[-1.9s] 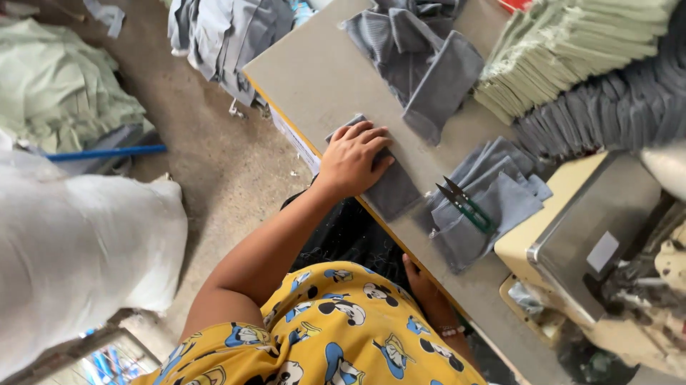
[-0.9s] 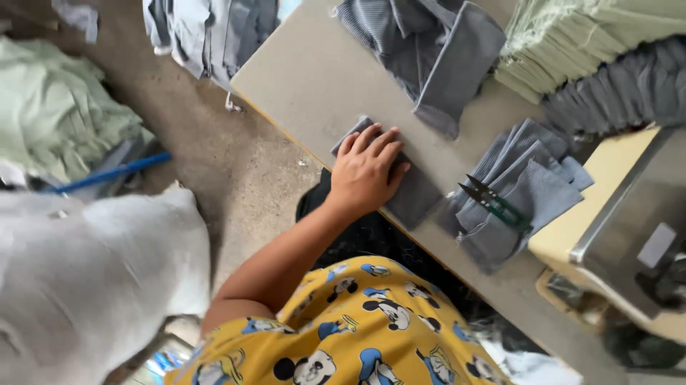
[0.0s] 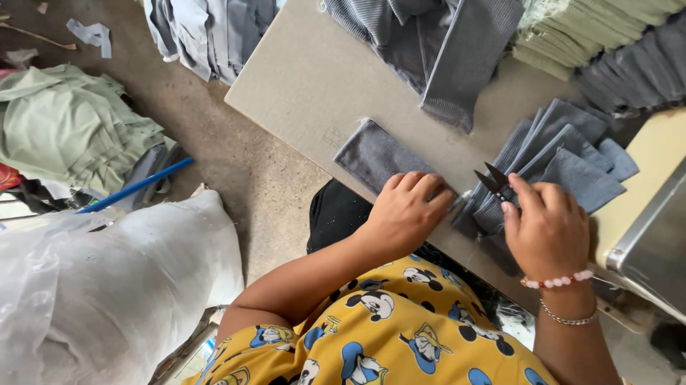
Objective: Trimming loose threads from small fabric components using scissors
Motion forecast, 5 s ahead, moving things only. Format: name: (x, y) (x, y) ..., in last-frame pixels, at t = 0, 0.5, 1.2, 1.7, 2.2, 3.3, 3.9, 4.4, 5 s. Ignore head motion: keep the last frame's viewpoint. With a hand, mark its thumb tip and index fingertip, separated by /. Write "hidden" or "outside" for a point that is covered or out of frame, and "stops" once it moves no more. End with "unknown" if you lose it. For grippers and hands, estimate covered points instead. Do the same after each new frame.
small gray ribbed fabric piece: (388, 166) (388, 166) (388, 166) (388, 166) (388, 166) (384, 196) (429, 219) (435, 226) (436, 225)
green-handled thread snips: (504, 191) (492, 225) (478, 230) (523, 234) (442, 247) (415, 221) (521, 224) (506, 231) (483, 230)
left hand: (448, 207)/(451, 194) (450, 208)/(441, 186) (452, 237)/(434, 180) (453, 238)/(434, 180) (356, 200)/(346, 197) (371, 198)/(370, 200) (404, 204)/(411, 207) (411, 210)/(422, 211) (420, 219)/(421, 221)
right hand: (510, 206)/(512, 177) (482, 234)/(503, 209) (471, 230)/(480, 213) (504, 235)/(526, 213) (446, 239)/(433, 217) (393, 228)/(387, 193) (493, 229)/(510, 193) (472, 235)/(486, 183) (465, 228)/(479, 208)

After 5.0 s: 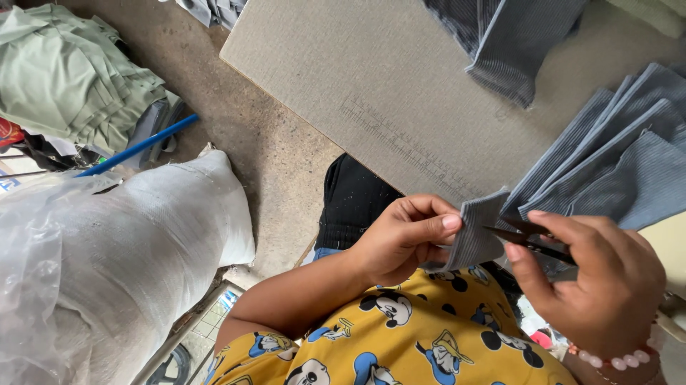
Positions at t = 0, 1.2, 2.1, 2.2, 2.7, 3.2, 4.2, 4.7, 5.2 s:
small gray ribbed fabric piece: (475, 231) (474, 233) (475, 225) (476, 225) (474, 232) (477, 261) (469, 261) (557, 264) (575, 256)
green-handled thread snips: (533, 238) (520, 241) (549, 257) (541, 257) (538, 242) (643, 244) hidden hidden hidden
left hand: (455, 222)/(455, 223) (459, 227)/(459, 227) (463, 216)/(458, 219) (464, 217)/(459, 221) (467, 217)/(460, 222) (480, 227)/(476, 235) (482, 270)/(482, 230) (458, 253)/(467, 234) (461, 238)/(462, 225)
right hand: (513, 238)/(535, 215) (507, 244)/(524, 217) (505, 240)/(515, 218) (498, 237)/(504, 214) (508, 249)/(501, 256) (603, 215)/(599, 218) (588, 243)/(582, 245) (670, 243)/(663, 243) (674, 260)/(670, 253)

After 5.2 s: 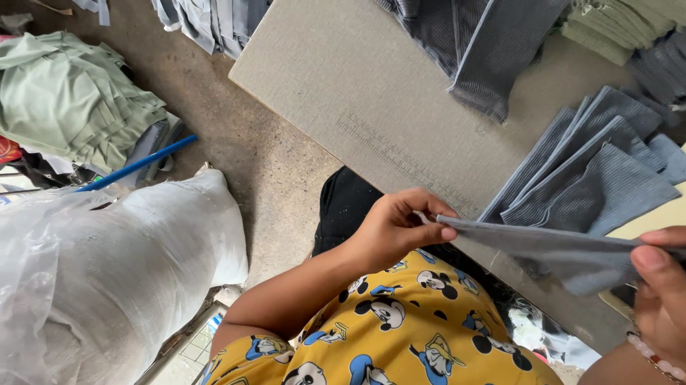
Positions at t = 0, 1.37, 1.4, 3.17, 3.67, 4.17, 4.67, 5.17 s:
small gray ribbed fabric piece: (557, 251) (478, 237) (478, 237) (475, 231) (505, 245) (484, 233) (484, 235) (494, 230)
green-handled thread snips: hidden (545, 240) (543, 240) (640, 268) (570, 217) (539, 244) (531, 240) (657, 274)
left hand: (453, 233)/(454, 222) (474, 214)/(486, 215) (474, 214)/(487, 214) (466, 201)/(474, 203) (479, 231)/(480, 229) (474, 227)/(477, 225) (473, 227)/(476, 227) (481, 225)/(478, 228)
right hand: (647, 255)/(642, 249) (517, 232)/(541, 212) (519, 233)/(542, 215) (656, 246)/(656, 258) (521, 220)/(537, 177) (528, 247)/(537, 221) (522, 246)/(530, 222) (617, 285)/(634, 249)

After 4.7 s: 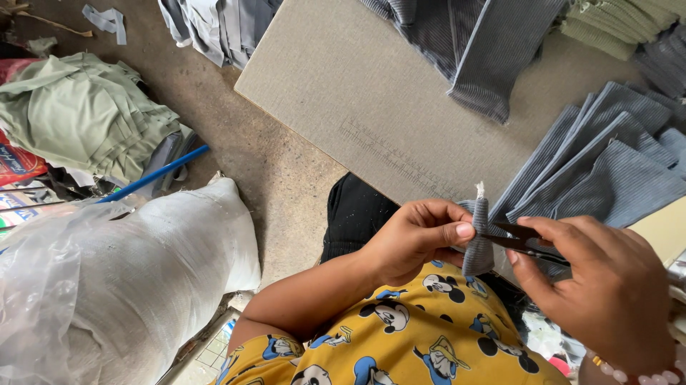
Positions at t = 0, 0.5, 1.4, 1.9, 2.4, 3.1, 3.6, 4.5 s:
small gray ribbed fabric piece: (479, 237) (489, 233) (501, 218) (469, 204) (491, 226) (492, 239) (481, 259) (482, 213)
green-handled thread snips: (525, 242) (656, 274) (603, 319) (609, 300) (626, 275) (592, 235) (577, 237) (554, 242)
left hand: (468, 230)/(472, 230) (475, 228)/(473, 231) (495, 203)/(491, 207) (462, 185)/(459, 195) (484, 216)/(482, 219) (492, 240)/(479, 244) (479, 249)/(473, 253) (475, 232)/(475, 236)
right hand: (517, 248)/(523, 224) (616, 286)/(632, 249) (572, 316)/(614, 308) (566, 282)/(594, 272) (584, 244)/(580, 232) (549, 253)/(540, 260) (525, 233)/(520, 215) (524, 246)/(546, 216)

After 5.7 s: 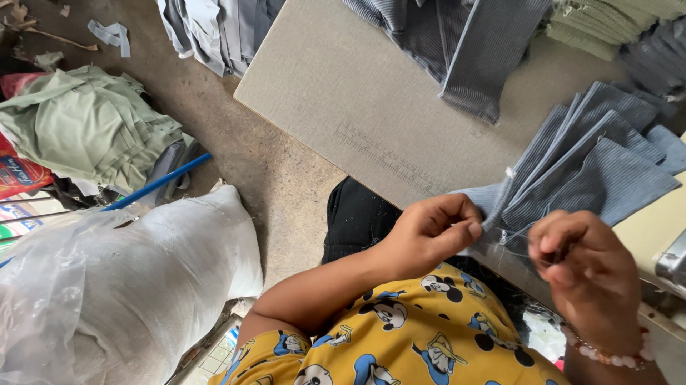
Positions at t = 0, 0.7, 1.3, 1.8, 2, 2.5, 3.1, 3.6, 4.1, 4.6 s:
small gray ribbed fabric piece: (488, 205) (453, 190) (463, 197) (485, 202) (477, 202) (460, 197) (514, 210) (486, 208) (480, 213) (477, 216)
green-handled thread snips: (557, 252) (553, 254) (549, 256) hidden hidden hidden (585, 221) (532, 228) (520, 232) (520, 236)
left hand: (478, 229)/(468, 236) (451, 197)/(451, 204) (467, 210)/(464, 217) (487, 225)/(478, 233) (477, 214)/(471, 221) (435, 194)/(433, 200) (464, 214)/(470, 208) (463, 214)/(462, 217) (463, 219)/(459, 225) (467, 228)/(460, 232)

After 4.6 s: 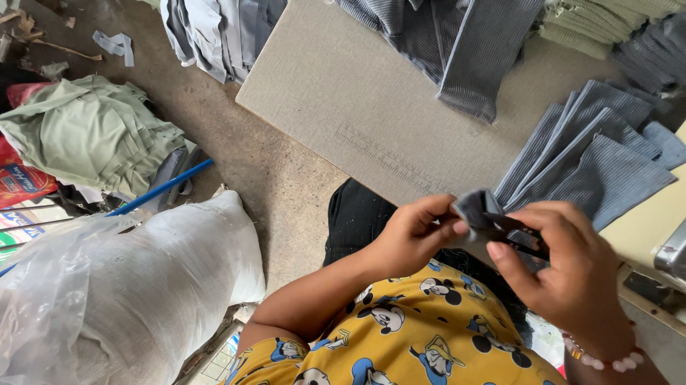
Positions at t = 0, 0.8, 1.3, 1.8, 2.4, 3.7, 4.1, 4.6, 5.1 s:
small gray ribbed fabric piece: (475, 214) (482, 227) (455, 202) (441, 192) (442, 199) (425, 196) (457, 216) (472, 231) (478, 235)
green-handled thread snips: (518, 233) (661, 235) hidden hidden (544, 200) (516, 245) (592, 233) (549, 237) (535, 227)
left hand: (465, 226)/(459, 230) (473, 232)/(475, 222) (442, 199)/(447, 182) (437, 181)/(438, 174) (447, 194)/(445, 193) (427, 182)/(436, 180) (438, 201)/(451, 196) (464, 206)/(465, 216) (462, 200)/(462, 201)
right hand: (500, 240)/(515, 216) (685, 228)/(676, 206) unknown

